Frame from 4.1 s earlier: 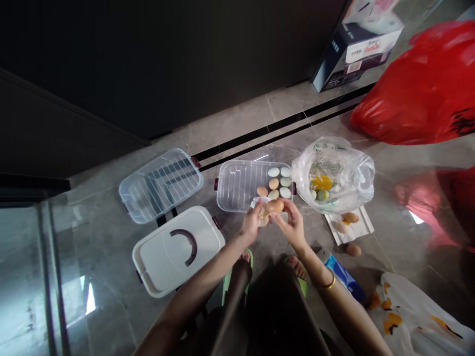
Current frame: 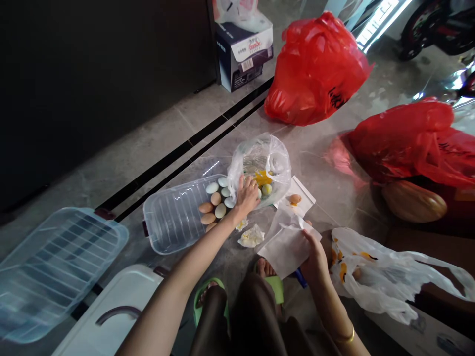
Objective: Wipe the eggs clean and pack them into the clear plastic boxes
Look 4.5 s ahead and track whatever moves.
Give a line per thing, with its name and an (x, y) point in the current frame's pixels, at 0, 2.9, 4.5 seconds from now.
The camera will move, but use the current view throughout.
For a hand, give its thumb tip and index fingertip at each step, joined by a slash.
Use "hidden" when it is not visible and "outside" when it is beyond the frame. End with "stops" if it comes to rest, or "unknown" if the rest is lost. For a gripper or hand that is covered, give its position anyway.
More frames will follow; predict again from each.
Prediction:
white tissue: (288, 242) (260, 229) (244, 232)
left hand: (262, 196)/(261, 188) (247, 263)/(241, 234) (252, 259)/(254, 243)
right hand: (303, 229)/(299, 225) (255, 241)/(257, 239) unknown

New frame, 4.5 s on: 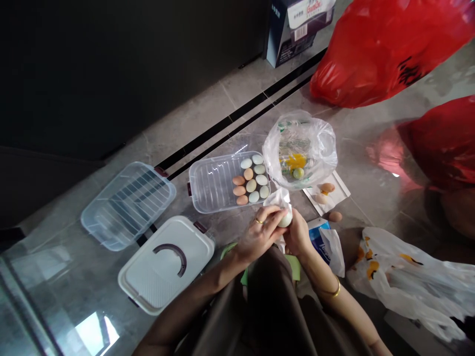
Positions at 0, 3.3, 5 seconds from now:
pale blue-green egg: (285, 218) hidden (238, 169)
left hand: (284, 228)/(290, 212) (276, 220)/(282, 198) (239, 168)/(237, 166)

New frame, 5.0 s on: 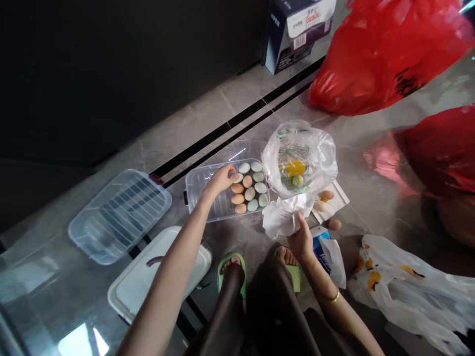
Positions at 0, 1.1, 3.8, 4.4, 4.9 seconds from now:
green egg: (298, 181) (299, 179) (275, 238) (271, 235) (271, 224)
white tissue: (286, 216) (320, 226) (277, 227) (275, 225) hidden
left hand: (237, 176)/(235, 174) (297, 185)/(305, 173) (265, 231)/(275, 223) (265, 224)/(259, 231) (277, 233)/(274, 215)
right hand: (299, 213)/(287, 215) (335, 222)/(319, 220) (276, 222)/(267, 233) (278, 219)/(261, 234) unknown

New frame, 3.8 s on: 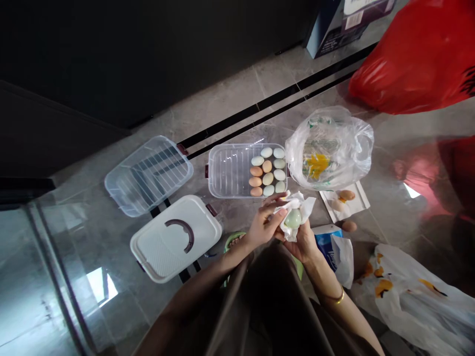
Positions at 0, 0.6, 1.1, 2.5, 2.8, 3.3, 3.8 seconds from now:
green egg: (294, 219) (291, 215) (292, 204) (285, 205) (288, 204) (289, 207) (280, 214)
white tissue: (297, 210) (295, 208) hidden (296, 197) (301, 198) (292, 197) (280, 199)
left hand: (284, 210)/(295, 206) (285, 205)/(277, 210) (296, 216)/(295, 198) (290, 214)/(288, 201) (288, 212)/(287, 196) (292, 218)/(290, 206) (272, 201)/(282, 198)

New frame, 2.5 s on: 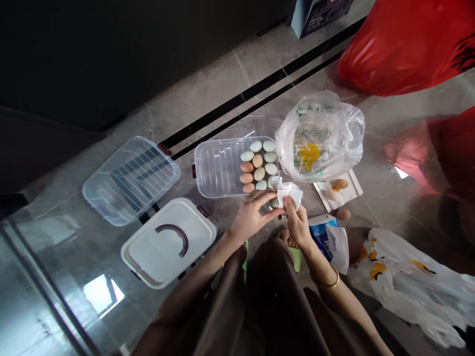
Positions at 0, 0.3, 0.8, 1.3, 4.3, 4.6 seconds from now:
green egg: (277, 202) (279, 202) (281, 204) (272, 211) (289, 217) (290, 213)
white tissue: (288, 192) (293, 192) (284, 193) (272, 195) hidden hidden
white tissue: hidden hidden hidden hidden (286, 225) (283, 212)
left hand: (283, 210)/(280, 197) (280, 209)/(278, 192) (285, 215)/(282, 203) (263, 198)/(275, 193) (273, 208)/(278, 197) (288, 223)/(288, 200)
right hand: (287, 198)/(283, 213) (288, 194)/(281, 199) (291, 193)/(275, 193) (280, 200)/(283, 186) (286, 205)/(282, 203) (296, 198)/(277, 193)

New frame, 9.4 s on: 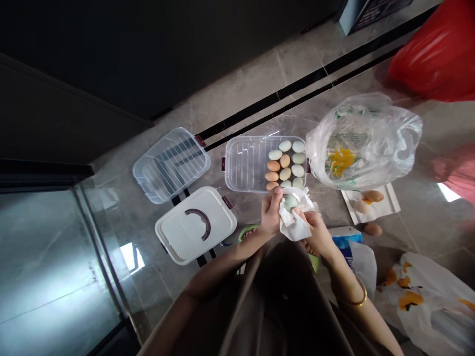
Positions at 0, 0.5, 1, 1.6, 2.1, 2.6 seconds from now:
white tissue: hidden (288, 227) (294, 222) (296, 221) (285, 223) (287, 204)

